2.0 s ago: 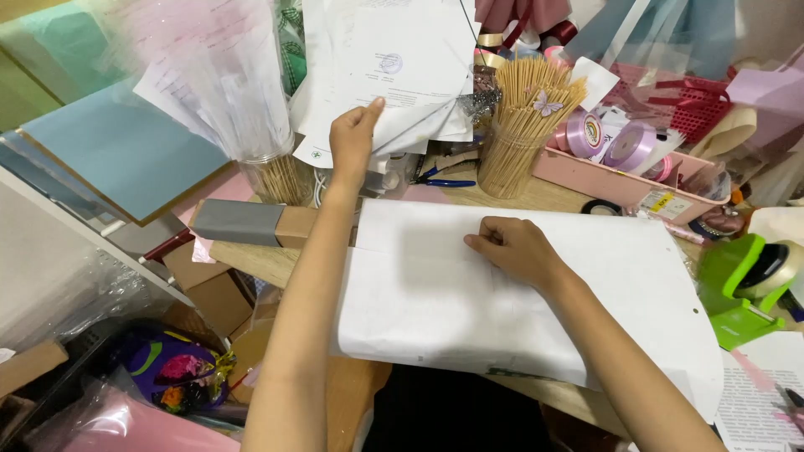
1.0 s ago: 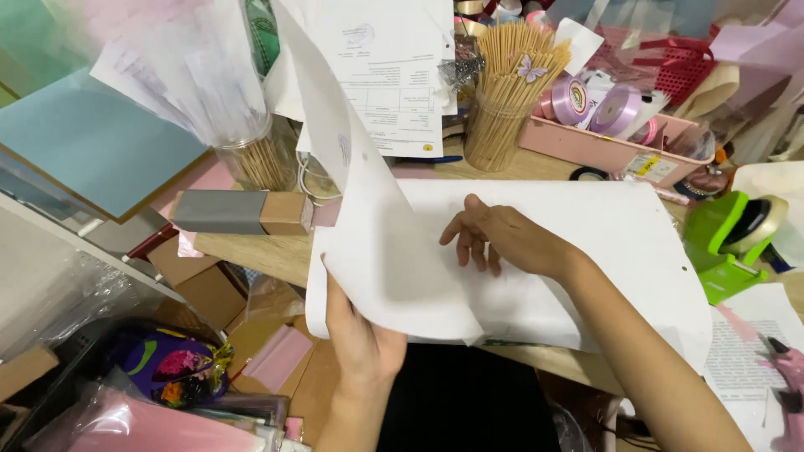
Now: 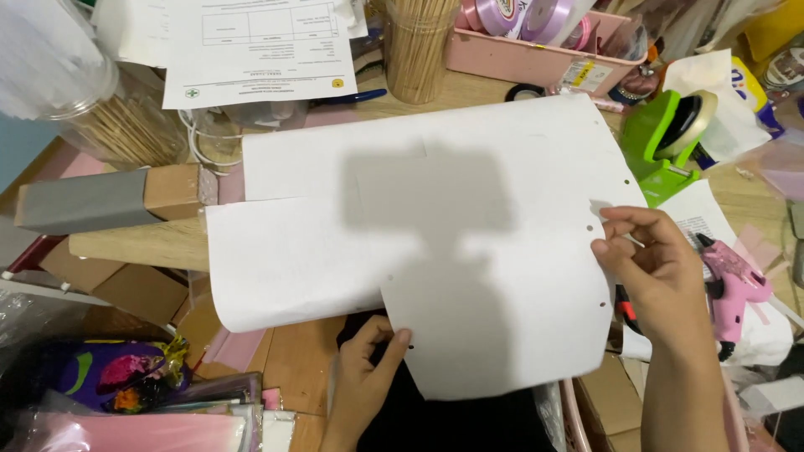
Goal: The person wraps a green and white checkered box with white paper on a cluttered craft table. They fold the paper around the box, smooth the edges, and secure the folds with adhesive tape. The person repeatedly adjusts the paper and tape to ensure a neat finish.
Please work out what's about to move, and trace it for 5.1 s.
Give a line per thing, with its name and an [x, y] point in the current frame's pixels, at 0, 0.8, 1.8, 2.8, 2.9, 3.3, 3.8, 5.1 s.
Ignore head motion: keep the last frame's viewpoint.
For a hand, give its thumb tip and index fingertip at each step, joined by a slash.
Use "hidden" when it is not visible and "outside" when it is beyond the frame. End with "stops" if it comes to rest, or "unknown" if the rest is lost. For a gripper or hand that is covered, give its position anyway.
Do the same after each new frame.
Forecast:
white hole-punched paper sheet: [496, 276] [541, 261] [565, 258] [552, 275] [550, 274] [556, 275] [549, 280] [549, 280]
left hand: [405, 332]/[408, 344] [457, 317]/[462, 297] [468, 296]/[469, 259] [458, 300]/[463, 266] [457, 301]/[461, 265] [459, 304]/[461, 264] [470, 302]/[456, 254] [466, 302]/[458, 259]
right hand: [602, 243]/[607, 217] [647, 277]/[647, 258] [671, 234]/[680, 207] [519, 227]/[496, 217] [518, 230]/[500, 223] [523, 266]/[508, 237] [524, 268]/[511, 236] [676, 183]/[694, 184]

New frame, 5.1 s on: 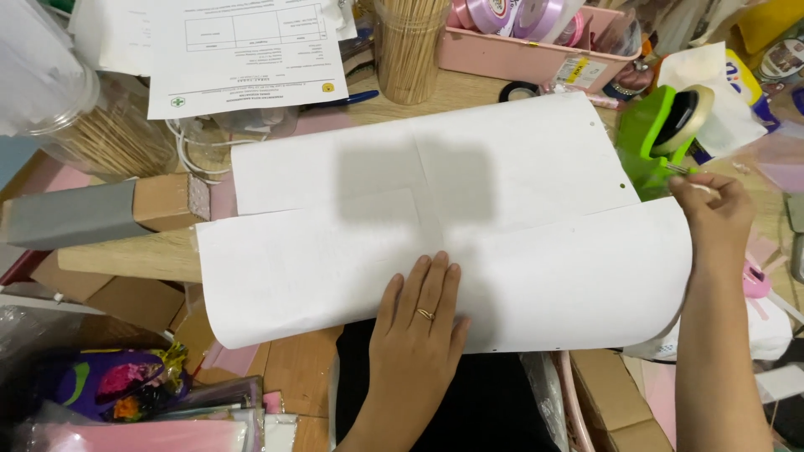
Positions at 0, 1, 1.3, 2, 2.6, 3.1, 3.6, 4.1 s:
white hole-punched paper sheet: [559, 282] [559, 282] [559, 282] [559, 282] [559, 282] [559, 282] [543, 286] [555, 249]
left hand: [466, 309]/[456, 266] [451, 308]/[449, 272] [448, 305]/[448, 271] [449, 307]/[447, 272] [448, 307]/[447, 272] [407, 315]/[407, 274] [278, 334]/[257, 308] [285, 323]/[270, 298]
right hand: [674, 180]/[693, 181] [512, 223]/[514, 219] [436, 243]/[455, 253] [434, 247]/[456, 251] [438, 245]/[482, 224] [510, 247]/[514, 222] [502, 289]/[488, 266] [515, 247]/[509, 218]

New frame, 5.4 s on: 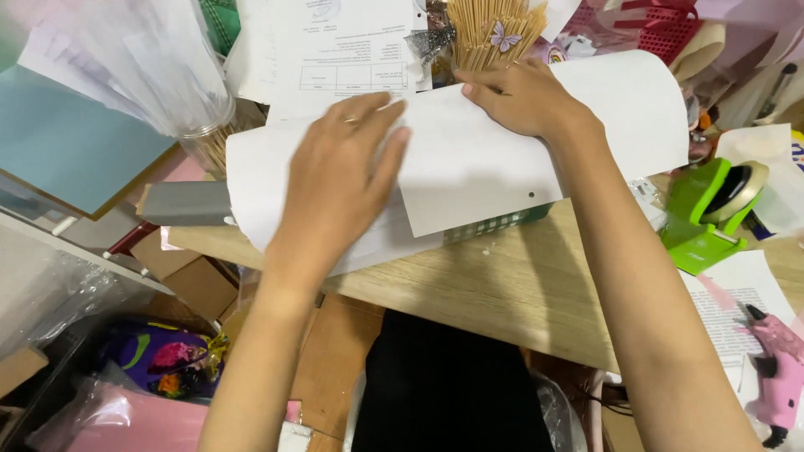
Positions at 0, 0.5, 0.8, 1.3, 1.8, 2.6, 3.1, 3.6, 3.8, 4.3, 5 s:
white hole-punched paper sheet: [540, 141] [539, 130] [550, 128] stops
left hand: [405, 131]/[403, 101] [462, 176]/[430, 101] [458, 183]/[433, 104] [447, 195]/[436, 110] [430, 206]/[439, 113] [411, 195]/[442, 120] [404, 188]/[435, 115] [405, 175]/[437, 114] [409, 177]/[438, 114] [404, 174]/[438, 115] [459, 197]/[460, 125]
right hand: [467, 86]/[454, 76] [493, 59]/[481, 65] [504, 142]/[497, 112] [712, 226]/[699, 218] [736, 220]/[784, 216] [735, 251]/[744, 259] [466, 201]/[474, 202] [456, 193]/[463, 201] [455, 190]/[464, 200] [451, 199]/[494, 198] [515, 269]/[542, 244]

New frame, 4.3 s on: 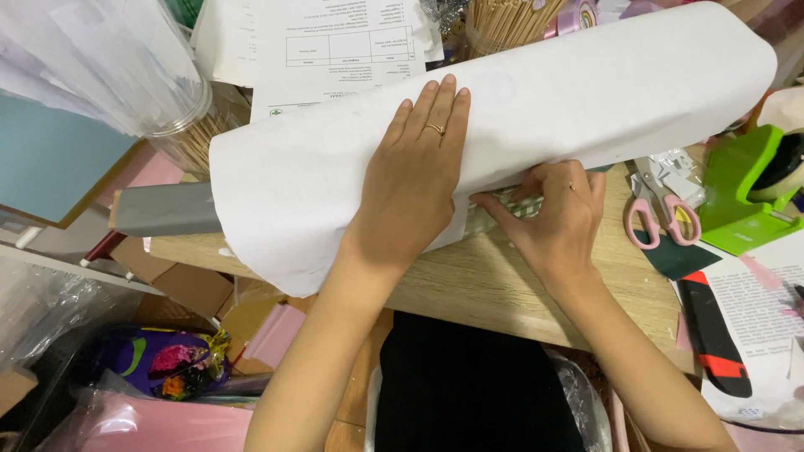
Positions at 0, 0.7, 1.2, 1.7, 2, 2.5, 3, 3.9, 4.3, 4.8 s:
white hole-punched sheet with printed letterhead: [337, 35] [337, 35] [337, 35] [337, 35] [337, 35] [337, 35] [337, 35] [337, 35] [337, 35] outside
left hand: [422, 170]/[464, 97] [492, 196]/[501, 112] [482, 275]/[490, 273] [480, 278]/[489, 262] [478, 280]/[485, 247] [510, 267]/[514, 250] [567, 280]/[576, 267] [276, 282]/[296, 253] [256, 60]/[264, 67] [272, 77]/[239, 51]
right hand: [476, 195]/[531, 193] [546, 265]/[575, 234] [605, 268]/[601, 265] [601, 271]/[597, 274] [598, 275]/[593, 277] [593, 325]/[577, 301] [594, 298]/[583, 278] [620, 240]/[613, 244] [564, 255]/[553, 263] [559, 246]/[548, 257]

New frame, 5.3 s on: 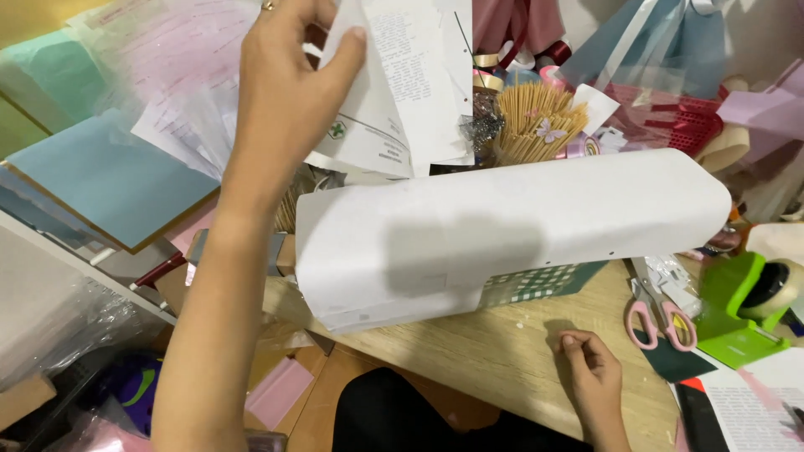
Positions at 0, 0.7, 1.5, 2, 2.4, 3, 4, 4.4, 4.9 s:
green checkered box covered in white paper: [487, 249] [487, 249] [480, 251] [415, 296] [398, 338] [460, 334] stops
white hole-punched paper sheet: [588, 211] [588, 211] [588, 199] [587, 196] [571, 215] [550, 240] stops
white hole-punched sheet with printed letterhead: [364, 100] [698, 306] [557, 288] [556, 288] [567, 300] [567, 341] [562, 336] [560, 337] [557, 340]
left hand: [355, 35]/[345, 45] outside/[731, 448] [361, 323]/[341, 300] [349, 352]/[354, 360] [319, 375]/[324, 352] [525, 394]/[490, 336] [541, 371]/[504, 311] [533, 371]/[500, 310] [529, 373]/[496, 312]
right hand: [568, 337]/[558, 340] [636, 361]/[673, 332] [597, 281]/[598, 275] [646, 303]/[645, 301] [663, 317]/[671, 316] [670, 335]/[684, 314] [683, 315]/[690, 298] [677, 317]/[685, 298] [678, 320]/[681, 302]

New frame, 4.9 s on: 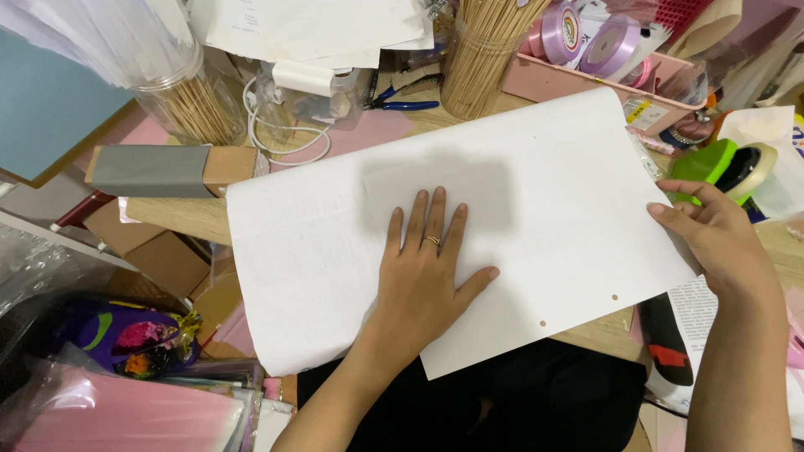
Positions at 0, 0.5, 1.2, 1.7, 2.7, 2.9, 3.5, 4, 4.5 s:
left hand: [497, 268]/[462, 206] [496, 271]/[465, 209] [490, 264]/[466, 200] [489, 264]/[466, 200] [494, 263]/[458, 193] [495, 268]/[461, 185] [490, 236]/[459, 187] [470, 232]/[457, 181] [472, 231]/[456, 178]
right hand: [653, 205]/[657, 187] [743, 216]/[759, 210] [743, 196]/[784, 198] [768, 216]/outside [725, 231]/[726, 242] [723, 232]/[737, 245] [682, 132]/[700, 117] [449, 130]/[442, 110] [453, 141]/[446, 122]

